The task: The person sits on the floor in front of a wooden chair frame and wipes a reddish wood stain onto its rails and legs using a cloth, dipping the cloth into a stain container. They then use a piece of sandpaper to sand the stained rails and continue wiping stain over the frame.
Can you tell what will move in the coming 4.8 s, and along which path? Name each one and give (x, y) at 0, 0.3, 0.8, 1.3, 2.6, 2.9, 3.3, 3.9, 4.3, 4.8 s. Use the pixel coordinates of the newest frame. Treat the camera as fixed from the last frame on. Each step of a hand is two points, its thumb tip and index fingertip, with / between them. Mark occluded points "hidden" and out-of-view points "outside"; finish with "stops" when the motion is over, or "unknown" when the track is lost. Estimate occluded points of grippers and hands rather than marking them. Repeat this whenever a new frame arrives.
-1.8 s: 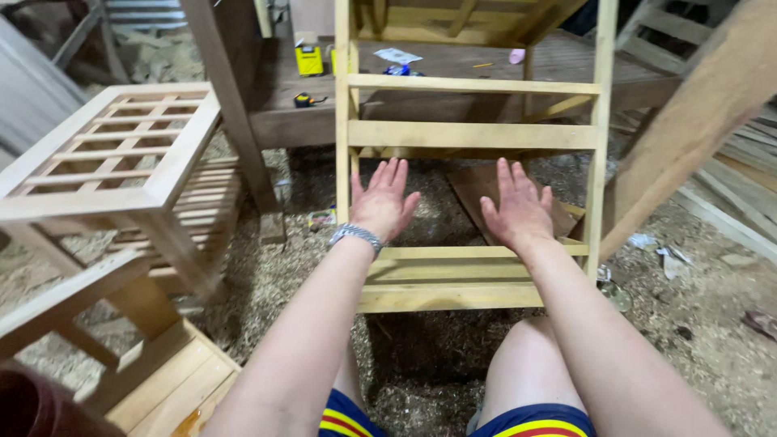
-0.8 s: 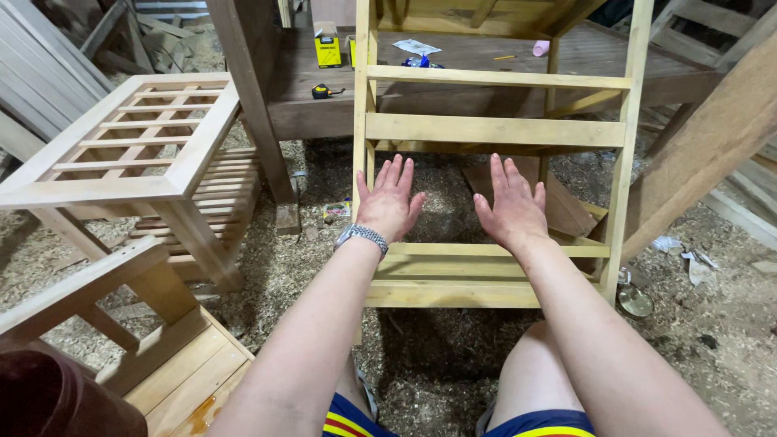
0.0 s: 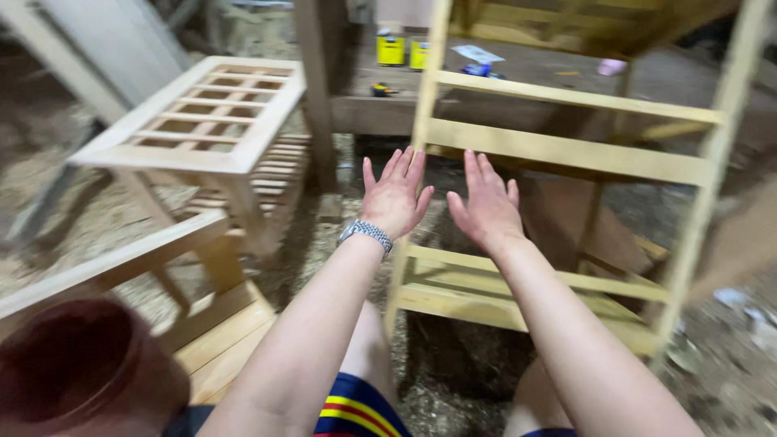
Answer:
reddish plastic stain bucket: (87, 369) (87, 369) (87, 369) (103, 375) (557, 256) (694, 334) outside outside outside outside
left hand: (430, 190)/(419, 148) (318, 188)/(297, 147) (127, 265)/(116, 250) (40, 321)/(65, 299) (511, 199)/(509, 196) (637, 277)/(636, 265) (698, 394)/(693, 368) (662, 427)/(668, 393) outside/(654, 410) outside/(651, 416)
right hand: (449, 197)/(473, 150) (329, 199)/(340, 150) (193, 290)/(201, 283) (187, 320)/(193, 314) (609, 249)/(597, 237) (753, 349)/(748, 331) outside outside outside outside

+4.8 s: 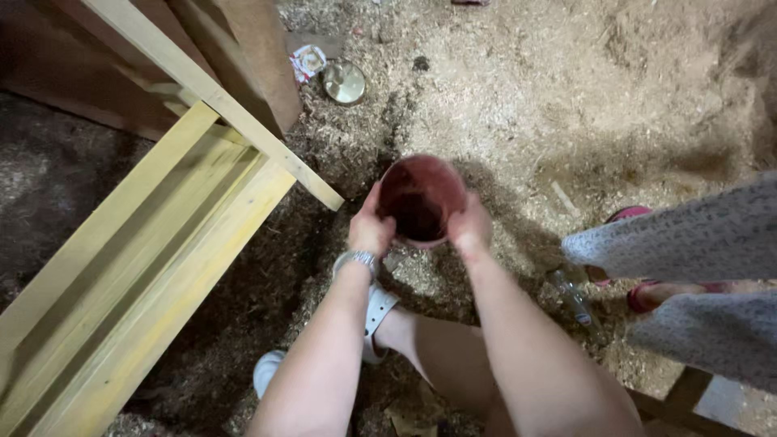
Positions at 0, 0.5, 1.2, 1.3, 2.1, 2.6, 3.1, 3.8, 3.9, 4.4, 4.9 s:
reddish plastic stain bucket: (421, 200) (427, 164) (424, 147) (423, 144) (455, 139) stops
red-stained cloth: hidden hidden (429, 186) (428, 187) (458, 143) (438, 155) (436, 164) (435, 167) (432, 165) (430, 170) (427, 171)
left hand: (389, 221)/(374, 184) (390, 186)/(386, 146) (395, 210)/(384, 174) (397, 211)/(386, 175) (439, 189)/(424, 161) (433, 146)/(442, 129) (423, 129)/(428, 125) (424, 131)/(425, 133) (421, 133)/(427, 137) (435, 138)/(445, 145) (438, 144)/(453, 150)
right hand: (459, 211)/(460, 198) (457, 189)/(458, 172) (416, 214)/(415, 211) (414, 215)/(415, 211) (502, 118)/(506, 120) (467, 138)/(439, 141) (452, 136)/(434, 132) (452, 148)/(462, 135) (446, 140)/(447, 140) (443, 149)/(450, 156) (429, 155)/(443, 165)

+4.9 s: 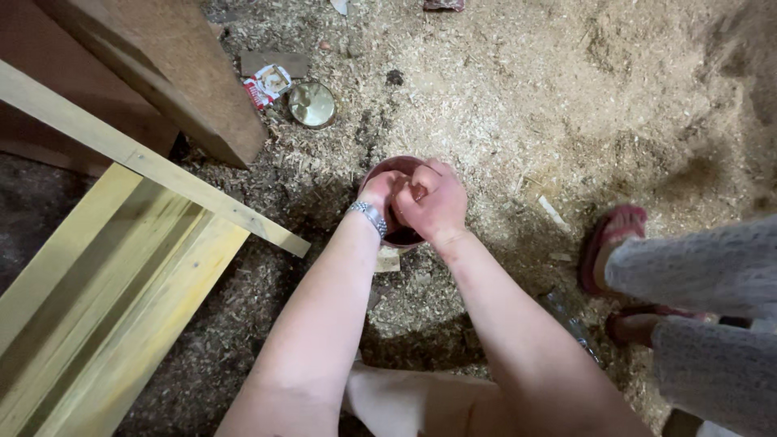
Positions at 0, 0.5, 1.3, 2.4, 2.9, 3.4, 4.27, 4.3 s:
red-stained cloth: (403, 199) (400, 198) (438, 186) outside outside outside outside outside
left hand: (415, 168)/(431, 173) (412, 169)/(423, 176) (440, 180)/(437, 170) outside outside outside outside outside
right hand: (403, 185)/(419, 196) (401, 189)/(411, 194) (458, 158)/(432, 151) outside outside outside outside outside

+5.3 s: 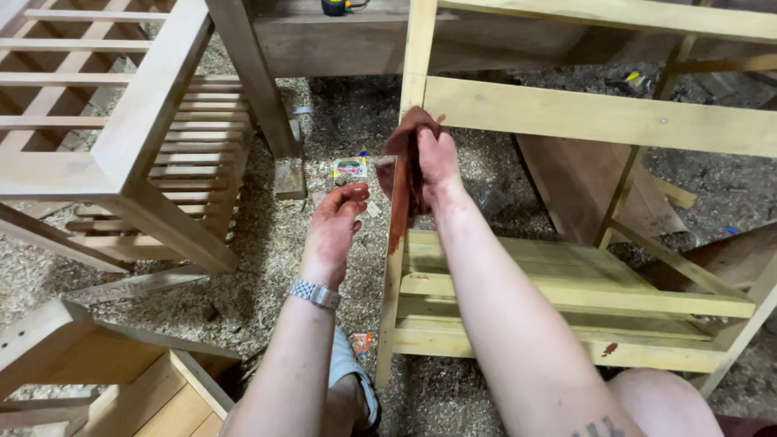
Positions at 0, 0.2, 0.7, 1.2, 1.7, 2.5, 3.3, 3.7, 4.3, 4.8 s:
red-stained cloth: (409, 148) (404, 152) (421, 212) (402, 163) (409, 166) (402, 186) (403, 207) (395, 242) (398, 276) (467, 252)
left hand: (353, 203)/(365, 188) (371, 207)/(381, 195) (367, 204)/(373, 189) (368, 205)/(375, 193) (384, 183)/(393, 161) (349, 184)/(367, 175) (355, 191)/(372, 181) (348, 196)/(360, 195) (375, 221)/(380, 223) (360, 259)/(374, 254)
right hand: (419, 132)/(402, 134) (414, 131)/(399, 136) (428, 226)/(426, 188) (395, 212)/(413, 164) (400, 160)/(418, 151) (387, 174)/(415, 163) (381, 184)/(406, 177) (373, 236)/(399, 210) (420, 285)/(412, 274) (481, 237)/(474, 223)

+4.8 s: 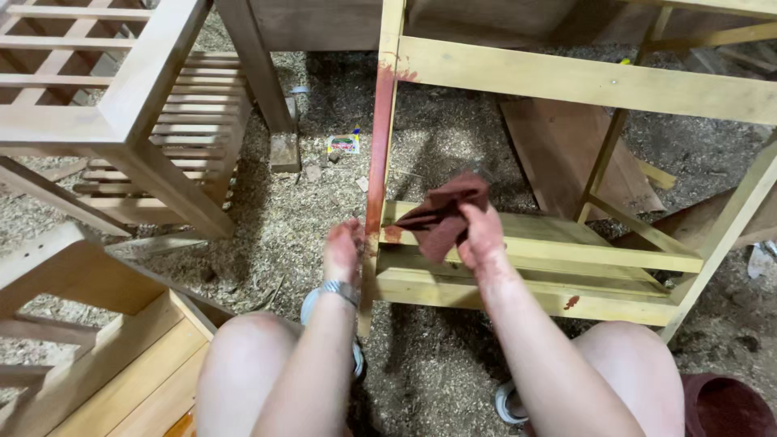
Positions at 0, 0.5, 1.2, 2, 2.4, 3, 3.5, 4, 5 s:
red-stained cloth: (446, 214) (459, 192) (386, 250) (406, 241) (418, 238) (423, 238) (519, 245) (438, 238) (567, 251)
left hand: (348, 222)/(362, 218) (435, 254)/(434, 249) (396, 261)/(403, 260) (392, 263)/(411, 270) (405, 271)/(415, 271) (403, 263)/(410, 266) (385, 255)/(398, 259) (379, 211)/(373, 213) (433, 251)/(410, 232)
right hand: (458, 199)/(453, 187) (496, 168)/(473, 158) (369, 228)/(384, 230) (383, 259)/(393, 241) (386, 255)/(387, 246) (399, 260)/(410, 242) (464, 261)/(479, 241) (379, 243)/(383, 233) (550, 277)/(566, 249)

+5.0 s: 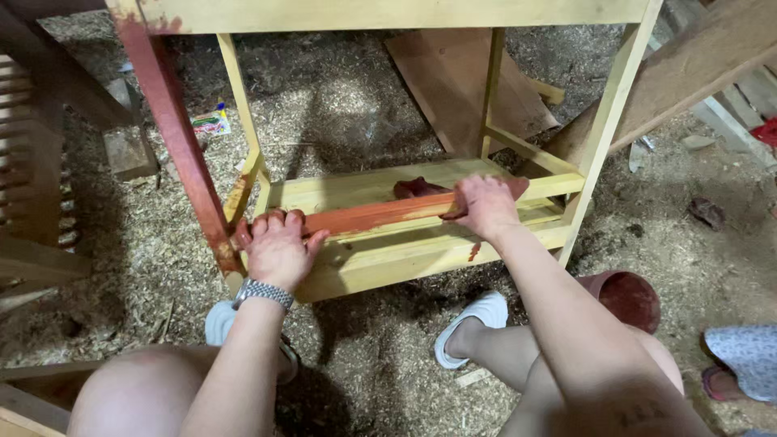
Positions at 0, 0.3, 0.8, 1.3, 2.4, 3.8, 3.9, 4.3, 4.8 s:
red-stained cloth: (467, 194) (430, 194) (400, 197) (514, 186) (391, 192) (431, 185) (422, 187) (471, 192) (583, 140)
left hand: (326, 233)/(297, 218) (318, 237)/(289, 220) (313, 240)/(288, 221) (315, 240)/(287, 220) (316, 239)/(289, 221) (393, 272)/(372, 246) (389, 273)/(369, 259) (373, 274)/(361, 257) (431, 268)/(421, 243)
right hand: (457, 226)/(466, 192) (368, 231)/(394, 213) (387, 211)/(412, 214) (522, 176)/(529, 179) (335, 221)/(354, 212) (383, 204)/(401, 205) (377, 203)/(390, 195) (471, 191)/(478, 198) (673, 117)/(615, 111)

